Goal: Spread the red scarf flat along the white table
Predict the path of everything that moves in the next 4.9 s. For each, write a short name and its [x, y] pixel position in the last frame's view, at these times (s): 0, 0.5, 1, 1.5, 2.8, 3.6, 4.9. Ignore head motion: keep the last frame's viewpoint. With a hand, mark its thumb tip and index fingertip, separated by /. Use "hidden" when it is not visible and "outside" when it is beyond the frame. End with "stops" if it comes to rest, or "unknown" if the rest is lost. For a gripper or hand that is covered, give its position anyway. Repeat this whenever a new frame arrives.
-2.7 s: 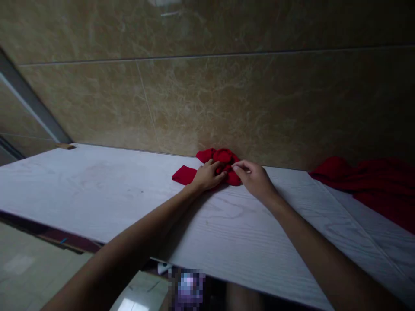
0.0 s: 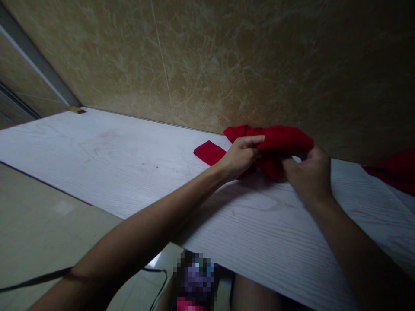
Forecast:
red fringed scarf: [269, 147] [272, 145] [263, 147] [270, 147] [259, 148] [278, 145] [270, 146]
left hand: [265, 158]/[288, 138] [264, 152]/[271, 143] [274, 155]/[278, 146] [264, 143]/[260, 147] [247, 133]/[236, 116] [298, 157]/[274, 160] [295, 168]/[278, 156]
right hand: [276, 151]/[279, 143] [292, 142]/[291, 143] [282, 146]/[282, 135] [294, 139]/[287, 139] [286, 138]/[280, 137] [307, 130]/[283, 129] [309, 131]/[298, 137]

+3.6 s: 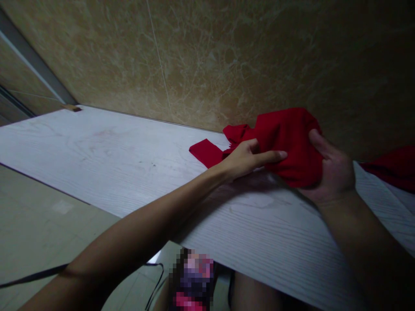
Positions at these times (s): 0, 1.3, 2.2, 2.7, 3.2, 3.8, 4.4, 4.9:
red fringed scarf: [276, 143] [268, 143] [274, 148] [257, 138] [267, 143] [267, 151] [266, 143] [265, 151]
left hand: [295, 154]/[271, 158] [292, 165]/[275, 154] [279, 178]/[274, 172] [278, 140]/[262, 144] [285, 130]/[273, 140] [274, 184]/[266, 171] [269, 136]/[264, 148] [268, 111]/[258, 135]
right hand: [305, 127]/[280, 126] [307, 128]/[296, 134] [310, 125]/[289, 130] [274, 142]/[273, 155] [311, 122]/[302, 132] [311, 122]/[293, 128] [284, 135]/[275, 143] [282, 133]/[278, 139]

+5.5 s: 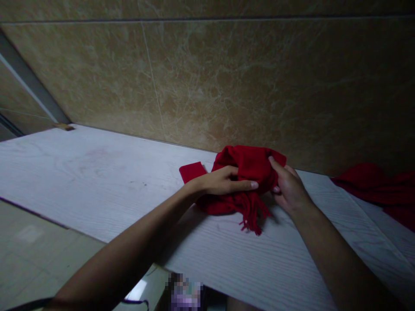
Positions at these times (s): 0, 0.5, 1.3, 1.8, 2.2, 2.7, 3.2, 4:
red fringed scarf: [245, 173] [242, 171] [267, 169] [245, 173] [254, 185] [258, 197] [253, 194] [245, 175]
left hand: [259, 191]/[252, 190] [211, 137]/[211, 129] [266, 208]/[261, 199] [217, 173]/[215, 172] [249, 190]/[241, 184] [261, 199]/[247, 198] [249, 202]/[247, 198] [241, 155]/[253, 167]
right hand: [266, 153]/[272, 168] [278, 154]/[272, 160] [291, 146]/[281, 150] [389, 163]/[369, 151] unknown

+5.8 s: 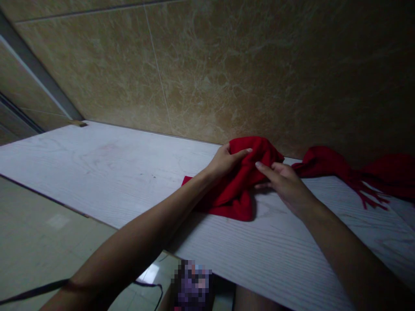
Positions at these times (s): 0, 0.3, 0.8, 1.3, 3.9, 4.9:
red fringed scarf: [253, 168] [256, 169] [259, 171] [266, 170] [272, 170] [277, 167]
left hand: [254, 150]/[251, 148] [252, 145]/[248, 151] [241, 144]/[256, 150] [256, 160]/[260, 169] [266, 162]/[266, 164] [269, 177]/[269, 175]
right hand: [255, 160]/[259, 168] [274, 148]/[268, 150] [276, 149]/[266, 150] [294, 144]/[285, 143] [303, 137]/[289, 141] [311, 139]/[301, 138]

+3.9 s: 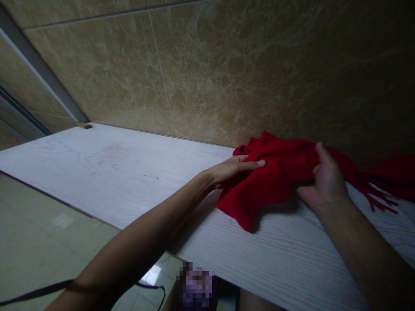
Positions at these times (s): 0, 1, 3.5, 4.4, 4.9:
red fringed scarf: [276, 171] [281, 168] [293, 168] [302, 169] [295, 170]
left hand: [270, 163]/[270, 166] [273, 179]/[273, 177] [270, 192]/[259, 183] [255, 191]/[240, 181] [247, 180]/[234, 176]
right hand: [307, 138]/[292, 142] [315, 140]/[306, 139] [343, 145]/[329, 141] [364, 152]/[353, 150] [400, 154]/[394, 157]

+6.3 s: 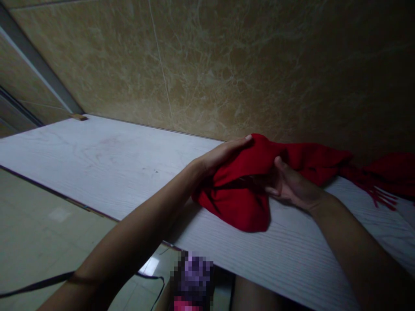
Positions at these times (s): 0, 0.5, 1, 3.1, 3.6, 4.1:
red fringed scarf: [263, 168] [266, 170] [282, 178] [287, 164] [287, 155] [282, 159]
left hand: [253, 138]/[262, 150] [263, 150]/[257, 149] [266, 184]/[264, 179] [264, 172]/[257, 184] [248, 137]/[245, 144] [243, 130]/[235, 149]
right hand: [272, 159]/[254, 178] [275, 144]/[291, 161] [308, 140]/[306, 145] unknown

